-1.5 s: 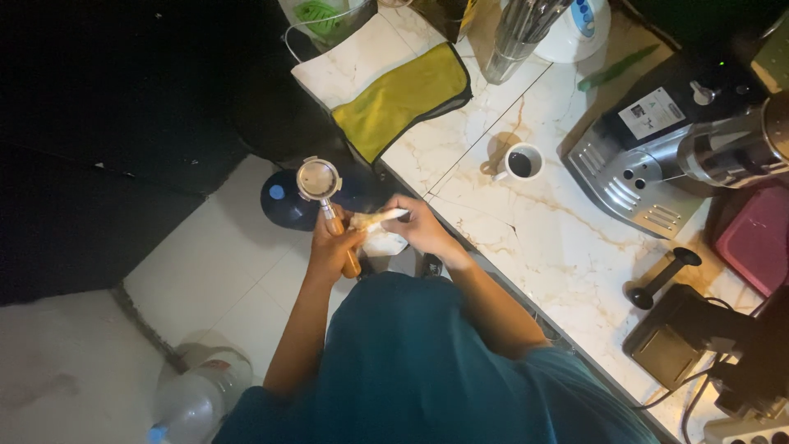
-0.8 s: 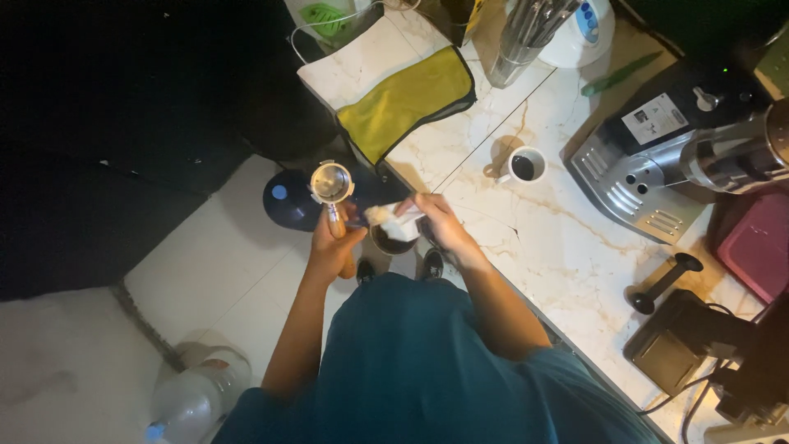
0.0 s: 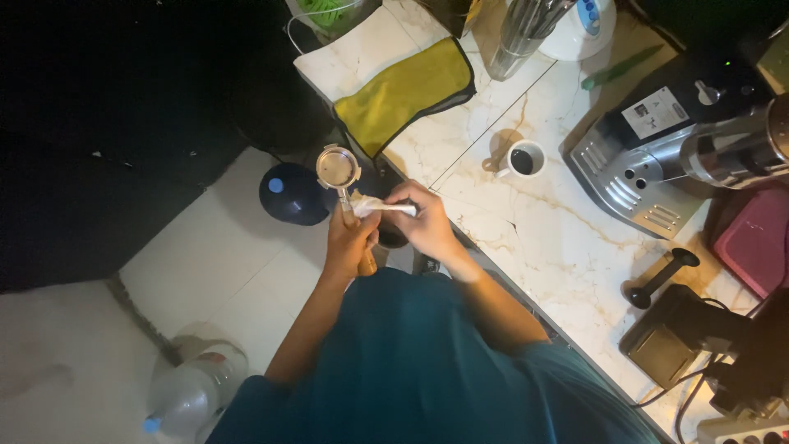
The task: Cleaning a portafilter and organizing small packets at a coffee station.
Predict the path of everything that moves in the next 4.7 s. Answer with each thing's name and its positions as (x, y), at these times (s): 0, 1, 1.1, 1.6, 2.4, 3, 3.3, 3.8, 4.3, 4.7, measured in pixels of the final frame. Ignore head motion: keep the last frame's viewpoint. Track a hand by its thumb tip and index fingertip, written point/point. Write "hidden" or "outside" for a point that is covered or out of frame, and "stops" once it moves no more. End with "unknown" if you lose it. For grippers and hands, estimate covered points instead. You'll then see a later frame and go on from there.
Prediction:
metal portafilter with wooden handle: (343, 190) (362, 207) (368, 209) (374, 208) (373, 207) (374, 207) (371, 206) (379, 207) (373, 208) (369, 202)
white paper tissue: (376, 206) (387, 193) (384, 195) (397, 196) (394, 214) (398, 211) (399, 203) (401, 201) (393, 210) (388, 204)
left hand: (376, 214)/(364, 206) (383, 231)/(372, 227) (388, 233)/(377, 229) (388, 246)/(377, 231) (368, 236)/(361, 226) (374, 238)/(367, 226) (369, 235)/(360, 226) (381, 240)/(373, 229) (373, 245)/(368, 229) (371, 243)/(363, 225)
right hand: (383, 211)/(386, 204) (401, 191)/(389, 191) (389, 195)/(381, 195) (401, 197)/(386, 197) (391, 215)/(373, 218) (390, 215)/(394, 227) (391, 210)/(391, 211) (396, 201)/(395, 210) (398, 210)/(375, 209) (396, 205)/(380, 200)

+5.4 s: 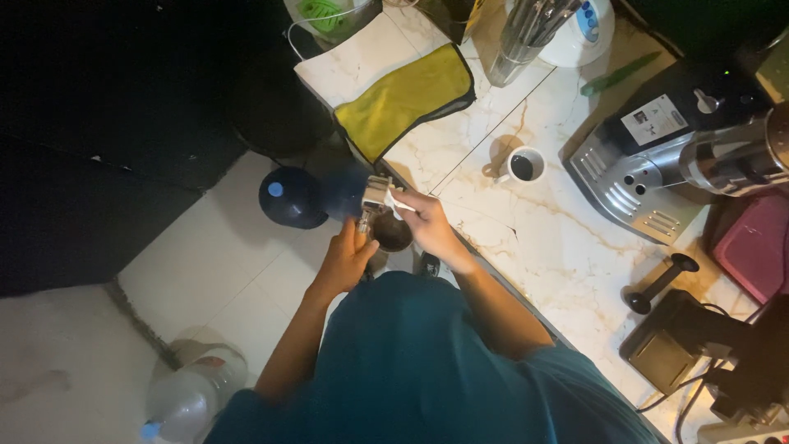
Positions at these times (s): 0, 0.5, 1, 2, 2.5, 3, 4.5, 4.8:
white paper tissue: (396, 202) (391, 206) (393, 222) (404, 218) (398, 223) (393, 220) (398, 225) (401, 226)
right hand: (400, 206)/(387, 195) (399, 211)/(374, 203) (402, 220)/(371, 218) (410, 223)/(391, 225) (397, 226)/(384, 229) (404, 219)/(379, 219) (402, 227)/(382, 218) (405, 226)/(379, 217)

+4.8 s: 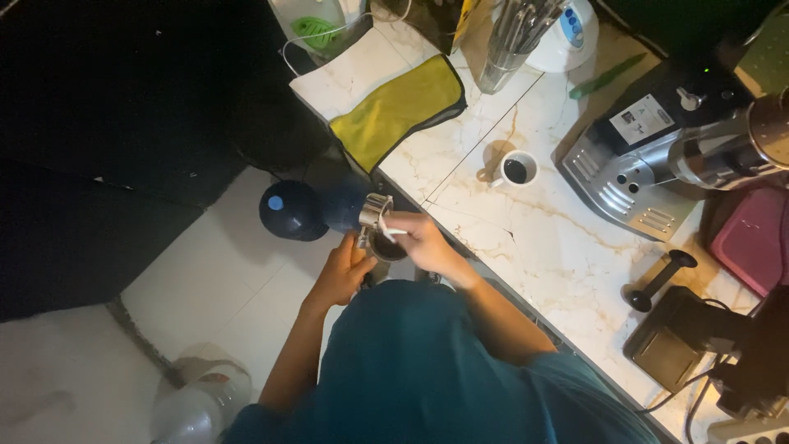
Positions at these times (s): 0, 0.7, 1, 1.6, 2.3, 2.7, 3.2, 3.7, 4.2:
left hand: (376, 259)/(370, 242) (381, 264)/(374, 247) (383, 261)/(370, 249) (386, 264)/(371, 250) (380, 264)/(368, 252) (383, 267)/(370, 257) (386, 270)/(372, 255) (379, 261)/(372, 255) (379, 264)/(370, 250)
right hand: (394, 229)/(367, 223) (399, 228)/(383, 229) (405, 228)/(388, 221) (400, 227)/(373, 209) (395, 235)/(374, 230) (407, 229)/(383, 218) (408, 225)/(380, 219) (409, 228)/(382, 226) (399, 223)/(378, 222)

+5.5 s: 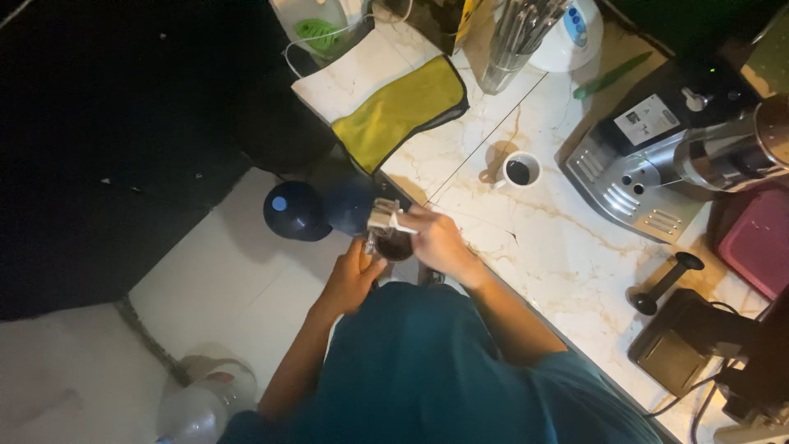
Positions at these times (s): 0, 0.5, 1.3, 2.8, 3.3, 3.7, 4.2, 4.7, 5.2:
right hand: (414, 231)/(391, 225) (404, 224)/(382, 225) (397, 234)/(381, 242) (396, 231)/(371, 229) (390, 235)/(373, 241) (394, 234)/(375, 231) (400, 229)/(386, 227) (400, 235)/(376, 234) (408, 226)/(384, 218)

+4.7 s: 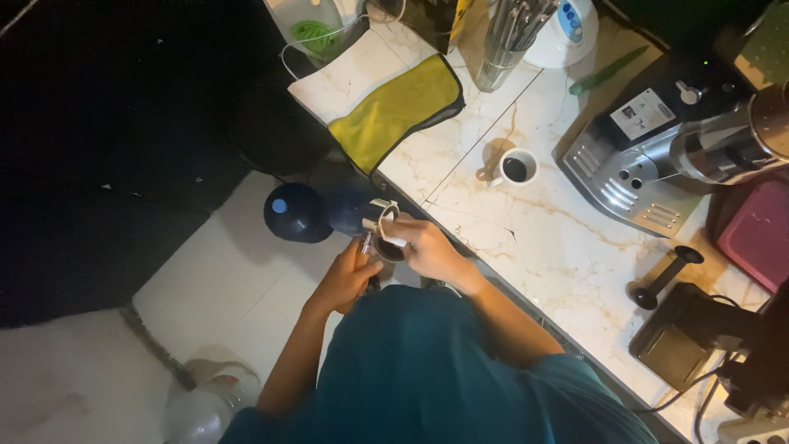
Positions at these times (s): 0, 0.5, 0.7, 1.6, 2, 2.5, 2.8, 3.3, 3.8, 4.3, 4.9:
right hand: (397, 234)/(374, 233) (406, 225)/(382, 217) (393, 239)/(377, 235) (401, 226)/(384, 228) (385, 229)/(379, 247) (395, 234)/(379, 238) (406, 231)/(385, 239) (395, 228)/(379, 237) (393, 229)/(376, 226) (409, 221)/(383, 216) (403, 231)/(377, 232)

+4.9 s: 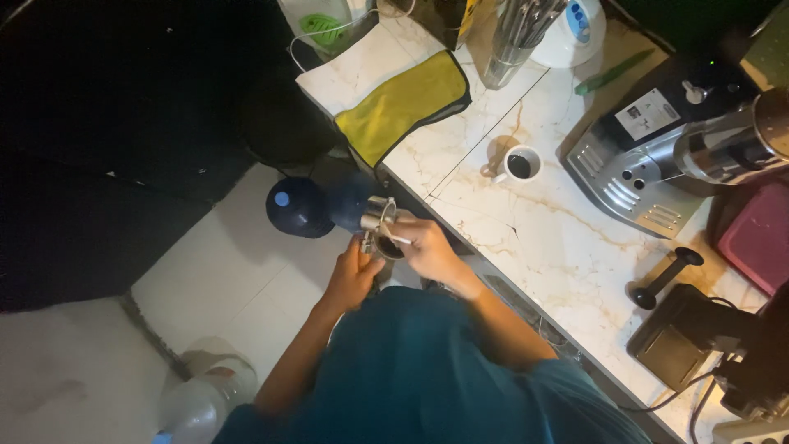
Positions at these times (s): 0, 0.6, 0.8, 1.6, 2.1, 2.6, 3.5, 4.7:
metal portafilter with wooden handle: (371, 224) (377, 223) (379, 227) (363, 219) (356, 216) (347, 208) (368, 214) (368, 207)
white paper tissue: (394, 234) (396, 231) (400, 224) (403, 201) (402, 176) (402, 194) (366, 196) (397, 198)
left hand: (385, 263)/(378, 241) (386, 261)/(382, 249) (389, 266)/(382, 255) (376, 251)/(373, 239) (369, 248)/(377, 223) (361, 239)/(364, 215) (378, 241)/(381, 225) (377, 233)/(360, 229)
right hand: (405, 232)/(380, 233) (404, 233)/(381, 232) (419, 226)/(394, 224) (411, 212)/(403, 212) (400, 182)/(393, 186) (397, 197)/(391, 195) (371, 196)/(358, 200) (393, 205)/(387, 211)

